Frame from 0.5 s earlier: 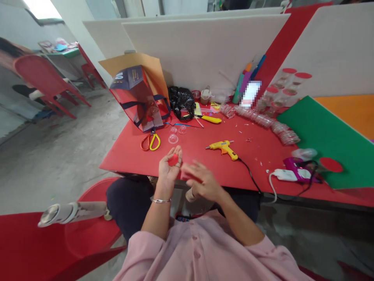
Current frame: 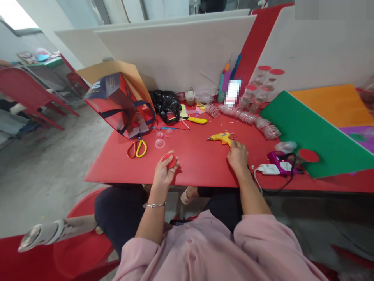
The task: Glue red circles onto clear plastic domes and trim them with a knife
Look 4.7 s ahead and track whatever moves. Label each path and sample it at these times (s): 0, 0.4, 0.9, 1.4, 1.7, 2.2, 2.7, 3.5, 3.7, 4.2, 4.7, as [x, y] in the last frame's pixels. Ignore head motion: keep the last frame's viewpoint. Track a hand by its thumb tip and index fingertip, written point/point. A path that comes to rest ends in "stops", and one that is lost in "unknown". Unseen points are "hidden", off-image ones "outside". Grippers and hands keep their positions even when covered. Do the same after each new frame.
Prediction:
red circle: [170, 162] [156, 161] [145, 165] [168, 167] [178, 163] [191, 157] stops
clear plastic dome: [160, 144] [160, 144] [160, 144] [160, 144] [160, 144] [160, 144] [177, 151] [178, 156] [187, 163] [184, 164] [173, 158]
left hand: [172, 157]/[171, 153] [152, 154]/[152, 155] [143, 159]/[144, 161] [167, 163]/[169, 165] [186, 173]/[181, 157] [165, 146]/[159, 139] [179, 151]/[174, 146] [175, 155]/[174, 152] [185, 162]/[181, 159] [190, 169]/[187, 159] [168, 152]/[174, 151]
right hand: [230, 150]/[230, 141] [176, 197]/[170, 179] [163, 201]/[156, 187] [176, 168]/[178, 174] [174, 170]/[179, 176] [194, 154]/[196, 161] [197, 151]/[197, 151] [191, 162]/[191, 157] [183, 168]/[188, 152] [188, 160]/[182, 156] [216, 153]/[215, 156]

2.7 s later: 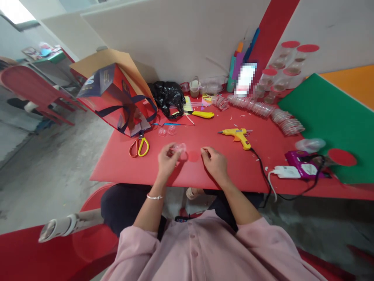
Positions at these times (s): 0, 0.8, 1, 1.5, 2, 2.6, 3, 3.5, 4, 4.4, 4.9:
clear plastic dome: [180, 150] [181, 157] [190, 164] [187, 166] [176, 159] [176, 159] [177, 159] [178, 162] [179, 172] [181, 176] [183, 175]
yellow glue gun: [238, 135] [238, 135] [238, 135] [238, 135] [238, 135] [238, 134] [237, 134] [226, 148] [207, 158] stops
left hand: [182, 152]/[176, 145] [177, 158]/[176, 153] [188, 166]/[184, 161] [193, 175]/[191, 162] [169, 154]/[176, 152] [169, 156]/[174, 153] [170, 158]/[175, 154] [168, 164]/[174, 157] [164, 176]/[175, 166] [165, 178]/[176, 169] [167, 177]/[178, 170]
right hand: [202, 150]/[202, 150] [194, 165]/[195, 159] [186, 173]/[191, 154] [191, 164]/[185, 159] [224, 155]/[222, 158] [233, 140]/[247, 136] [232, 140]/[243, 138] [214, 161]/[225, 157] [199, 169]/[205, 169] [199, 172]/[202, 170] [201, 171]/[203, 166]

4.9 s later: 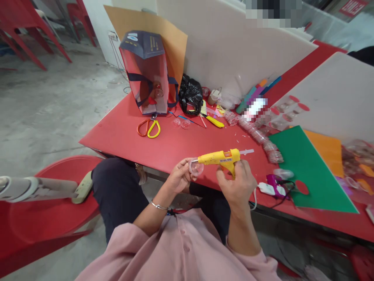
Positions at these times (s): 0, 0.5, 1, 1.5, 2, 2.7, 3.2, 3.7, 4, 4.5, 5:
clear plastic dome: [196, 167] [197, 163] [207, 147] [213, 136] [212, 135] [211, 134] [210, 132] [208, 131] stops
yellow glue gun: [224, 158] [229, 154] [239, 135] [246, 123] [246, 123] [246, 124] [245, 126] [245, 126] [244, 127] [242, 127] [240, 128]
left hand: [189, 164]/[194, 161] [191, 161]/[196, 157] [201, 144]/[204, 143] [208, 131]/[211, 133] [209, 131]/[211, 132] [208, 130]/[210, 130] [207, 129]/[210, 129] [204, 127]/[208, 129] [203, 128]/[206, 128] stops
right hand: [223, 167]/[227, 164] [228, 162]/[232, 160] [235, 146]/[240, 144] [241, 135]/[244, 134] [242, 136]/[245, 135] [243, 137]/[246, 135] [244, 138]/[245, 134] [243, 138]/[245, 136] [243, 139]/[244, 137] [242, 140]/[243, 139] [240, 140]/[241, 138]

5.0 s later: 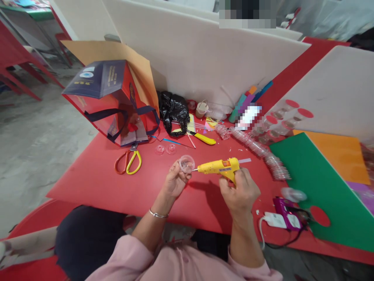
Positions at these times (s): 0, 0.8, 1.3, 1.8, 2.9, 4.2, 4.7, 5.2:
yellow glue gun: [223, 167] [219, 168] [217, 166] [217, 165] [217, 161] [217, 166] [226, 164] [225, 160]
right hand: [229, 175]/[229, 174] [224, 175]/[224, 173] [223, 173]/[223, 171] [222, 173]/[222, 169] [223, 168]/[222, 168] [223, 173]/[222, 170] [231, 172]/[229, 173] [224, 170]/[227, 172]

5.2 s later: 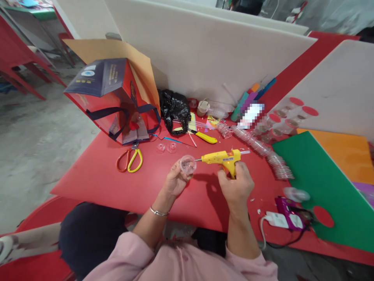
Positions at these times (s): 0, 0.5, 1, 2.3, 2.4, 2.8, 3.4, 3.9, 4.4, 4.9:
left hand: [182, 165]/[188, 159] [182, 164]/[189, 160] [183, 164]/[189, 159] [186, 166]/[192, 161] [186, 167]/[193, 161] [186, 167]/[194, 164] [186, 167]/[194, 163] [186, 166]/[193, 162] [184, 163]/[191, 162] [182, 161]/[189, 161]
right hand: [225, 169]/[228, 171] [226, 168]/[229, 169] [225, 168]/[228, 170] [218, 164]/[233, 156] [221, 164]/[232, 158] [224, 164]/[231, 160] [226, 165]/[231, 161] [228, 167]/[233, 162] [229, 168]/[234, 163] [230, 170]/[234, 165]

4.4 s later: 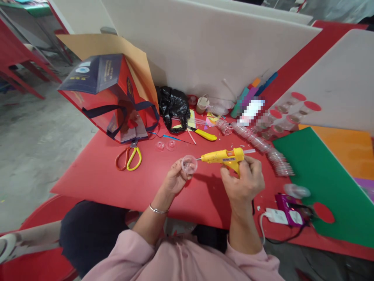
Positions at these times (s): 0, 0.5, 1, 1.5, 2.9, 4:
clear plastic dome: [189, 165] [188, 164] [187, 163] [187, 162] [196, 180] [195, 180]
yellow glue gun: [228, 158] [228, 160] [227, 163] [225, 165] stops
left hand: [182, 161]/[190, 159] [181, 159]/[188, 158] [181, 157]/[187, 158] [181, 158]/[187, 157] [196, 185]/[196, 176] [195, 186]/[196, 176]
right hand: [229, 165]/[233, 160] [229, 167]/[234, 163] [228, 170]/[233, 164] [226, 170]/[231, 168] [218, 183]/[217, 175] [208, 188]/[205, 175]

